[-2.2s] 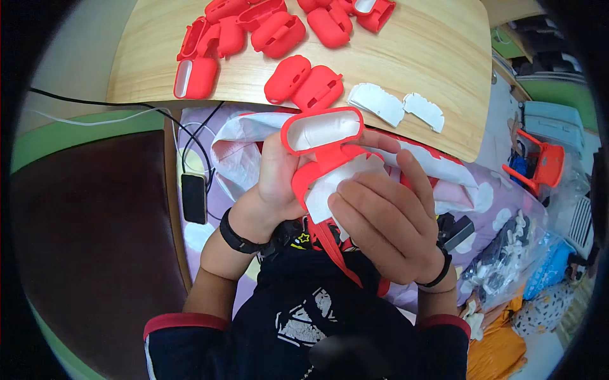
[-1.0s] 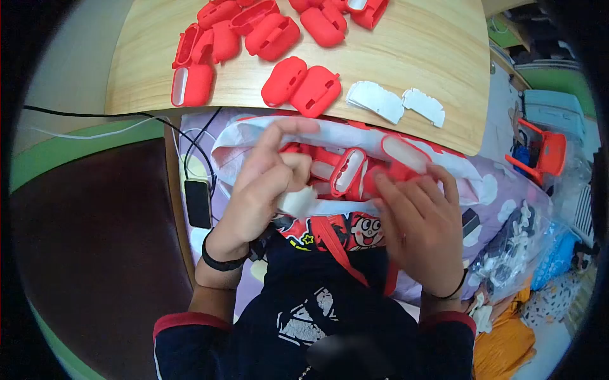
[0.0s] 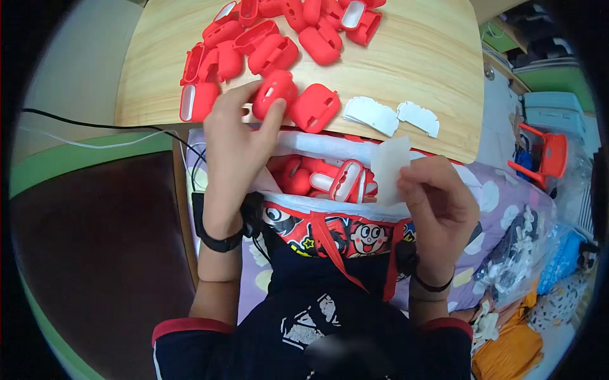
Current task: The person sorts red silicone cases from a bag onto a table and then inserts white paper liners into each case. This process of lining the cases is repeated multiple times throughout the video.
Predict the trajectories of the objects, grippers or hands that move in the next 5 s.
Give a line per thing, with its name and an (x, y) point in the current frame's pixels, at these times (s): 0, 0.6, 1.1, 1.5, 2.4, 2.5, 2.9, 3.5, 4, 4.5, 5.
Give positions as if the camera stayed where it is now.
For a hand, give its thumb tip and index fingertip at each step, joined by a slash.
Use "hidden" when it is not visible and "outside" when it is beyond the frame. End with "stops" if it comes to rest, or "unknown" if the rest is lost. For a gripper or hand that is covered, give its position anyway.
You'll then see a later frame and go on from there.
red silicone case: (275, 94) (347, 176) (333, 167) (331, 157) (312, 168) (300, 162) (275, 156) (318, 157) (321, 167) (365, 177) (416, 196)
white paper liner: (391, 169) (415, 182) (334, 189) (320, 179) (312, 156) (299, 151) hidden hidden hidden hidden hidden
white paper liner: hidden hidden hidden hidden hidden hidden (374, 113) (339, 182) (320, 191) hidden hidden
left hand: (282, 104)/(260, 81) (348, 196)/(345, 147) (350, 198)/(336, 152) (343, 181)/(332, 142) (310, 169)/(299, 130) (308, 168)/(294, 121) (246, 133)/(325, 124) (297, 145)/(344, 137) (295, 140)/(346, 144) (332, 185)/(342, 196) (322, 114)/(298, 95)
right hand: (397, 191)/(403, 168) (428, 195)/(431, 168) (359, 205)/(350, 177) (340, 206)/(339, 171) (368, 176)/(364, 151) (378, 147)/(381, 125) (372, 126)/(375, 116) (353, 215)/(345, 196) (335, 220)/(332, 195) (377, 214)/(367, 196) (421, 132)/(420, 122)

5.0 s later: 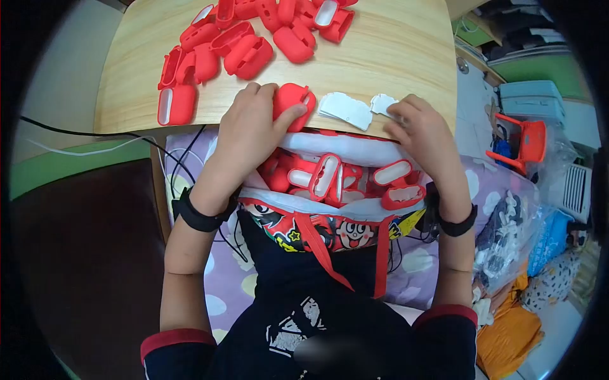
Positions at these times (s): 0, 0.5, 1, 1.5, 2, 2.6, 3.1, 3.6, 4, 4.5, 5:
red silicone case: (294, 104) (301, 159) (290, 171) (334, 199) (338, 170) (332, 156) (279, 166) (271, 156) (289, 163) (301, 172) (374, 174)
white paper liner: hidden (391, 102) (412, 114) (381, 179) (327, 187) (337, 169) hidden hidden hidden hidden hidden
white paper liner: hidden hidden hidden hidden hidden hidden hidden (342, 102) (311, 181) (301, 193) hidden
left hand: (297, 110)/(273, 93) (288, 173)/(296, 140) (250, 158)/(341, 151) (337, 213)/(338, 136) (331, 190)/(333, 146) (325, 171)/(323, 134) (285, 161)/(265, 118) (255, 132)/(320, 134) (280, 149)/(336, 145) (265, 146)/(327, 159) (291, 170)/(289, 149)
right hand: (395, 122)/(394, 113) (400, 113)/(401, 111) (412, 134)/(416, 120) (383, 199)/(390, 185) (349, 210)/(348, 186) (346, 202)/(327, 172) (360, 121)/(364, 103) (352, 113)/(352, 108) (330, 218)/(323, 197) (322, 224)/(314, 199) (360, 200)/(361, 171)

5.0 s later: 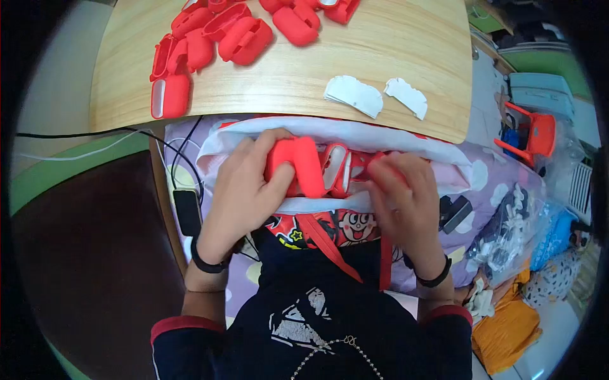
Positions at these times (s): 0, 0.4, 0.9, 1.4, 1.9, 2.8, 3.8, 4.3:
red silicone case: (245, 41) (245, 41) (245, 41) (245, 41) (233, 60) (333, 211) (329, 179) (319, 226)
red silicone case: (297, 165) (289, 178) hidden hidden hidden hidden hidden hidden
red and white cartoon tote bag: (338, 190) (336, 188) (329, 214) (325, 174) stops
white paper liner: hidden hidden hidden hidden (406, 95) (344, 224) (336, 187) (320, 207)
left hand: (293, 166)/(291, 141) (281, 200)/(264, 136) (225, 257)/(209, 178) (253, 89)/(219, 40) (237, 69)/(228, 30) (329, 231)/(342, 183) (330, 197)/(332, 154) (326, 232)/(330, 179)
right hand: (368, 196)/(370, 166) (413, 201)/(435, 171) (430, 260)/(449, 215) (453, 143)/(459, 123) (416, 107)/(417, 101) (364, 244)/(355, 228) (347, 214)/(321, 194) (355, 105)/(367, 99)

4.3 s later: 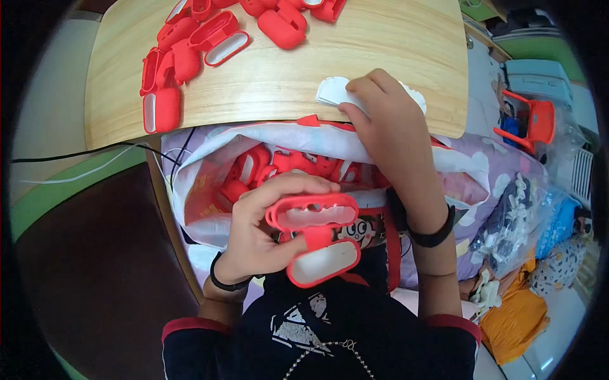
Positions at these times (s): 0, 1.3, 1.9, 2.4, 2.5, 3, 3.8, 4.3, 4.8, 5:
red silicone case: (317, 236) (299, 198) (294, 197) (294, 196) (295, 196) hidden hidden hidden hidden hidden
red silicone case: (162, 110) (162, 110) (162, 110) (162, 110) (162, 110) (162, 110) (157, 268) (277, 204) (290, 181) (290, 178)
white paper liner: (341, 92) (315, 225) (297, 224) (284, 228) (284, 229) hidden hidden hidden hidden hidden
white paper liner: hidden hidden hidden hidden hidden hidden (344, 81) (358, 210) (299, 208) (295, 207)
left hand: (324, 241)/(325, 188) (276, 184)/(336, 174) (267, 172)/(332, 169) (270, 173)/(328, 174) (276, 174)/(330, 175) (157, 107)/(130, 109) (156, 278)/(103, 216) (244, 178)/(346, 163) (260, 155)/(331, 150) (254, 160)/(320, 150)
right hand: (349, 108)/(360, 101) (334, 252)/(325, 240) (316, 250)/(308, 230) (298, 248)/(299, 220) (299, 246)/(299, 220) (351, 132)/(346, 108) (353, 92)/(355, 90) (360, 228)/(361, 227) (315, 240)/(311, 218) (315, 234)/(308, 215)

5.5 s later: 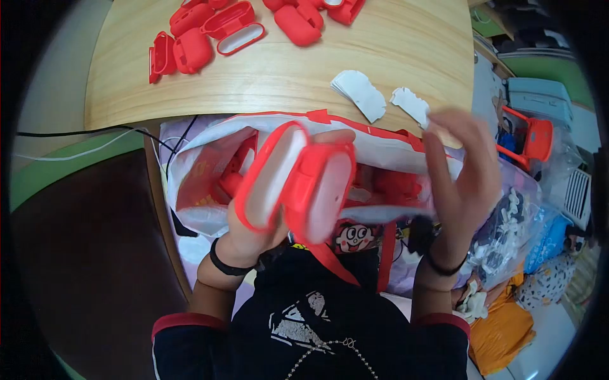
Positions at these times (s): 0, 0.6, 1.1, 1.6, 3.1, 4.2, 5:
red silicone case: (299, 184) (344, 228) (339, 193) (337, 178) hidden hidden hidden
red silicone case: (235, 28) (235, 28) (235, 28) (235, 28) (232, 27) (415, 185) (410, 173)
white paper liner: hidden (407, 97) (349, 216) (330, 197) hidden hidden hidden
white paper liner: hidden hidden hidden hidden (409, 97) (403, 102) (439, 176)
left hand: (257, 156)/(335, 148) (345, 241)/(341, 179) (348, 228)/(360, 166) (341, 204)/(347, 155) (220, 32)/(211, 4) (407, 202)/(421, 139) (411, 201)/(427, 150)
right hand: (429, 134)/(434, 122) (417, 109)/(419, 106) (360, 244)/(359, 236) (343, 219)/(337, 196) (410, 113)/(415, 100) (416, 110)/(416, 106) (442, 200)/(448, 179)

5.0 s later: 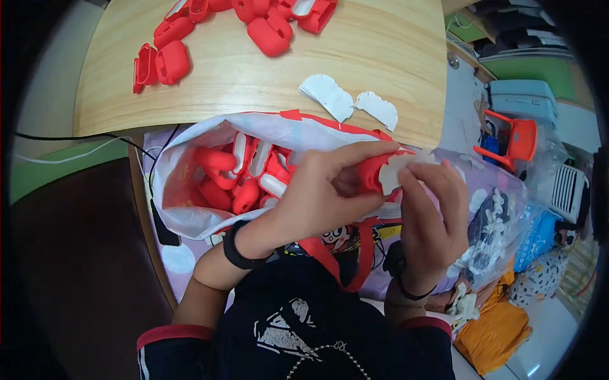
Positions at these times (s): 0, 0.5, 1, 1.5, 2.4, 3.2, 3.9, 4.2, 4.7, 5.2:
red silicone case: (377, 173) (342, 163) (329, 157) (297, 210) (282, 181) (292, 180) (278, 183) (233, 209) hidden hidden
white paper liner: (400, 171) (330, 182) (321, 173) (308, 213) hidden hidden hidden hidden hidden hidden
white paper liner: hidden hidden hidden (322, 91) (324, 87) (305, 207) (277, 220) hidden hidden hidden
left hand: (376, 200)/(389, 148) (331, 196)/(342, 139) (320, 187)/(327, 129) (299, 236)/(298, 182) (260, 160)/(313, 116) (293, 148)/(314, 167) (273, 153)/(316, 170) (219, 189)/(228, 175) (149, 69)/(137, 79) (171, 70)/(155, 67)
right hand: (406, 195)/(409, 173) (348, 207)/(345, 175) (331, 196)/(327, 170) (325, 108)/(333, 97) (329, 103)/(333, 100) (327, 236)/(313, 225) (304, 238)/(291, 217) (269, 244)/(254, 227) (367, 124)/(373, 110) (384, 117)/(387, 110)

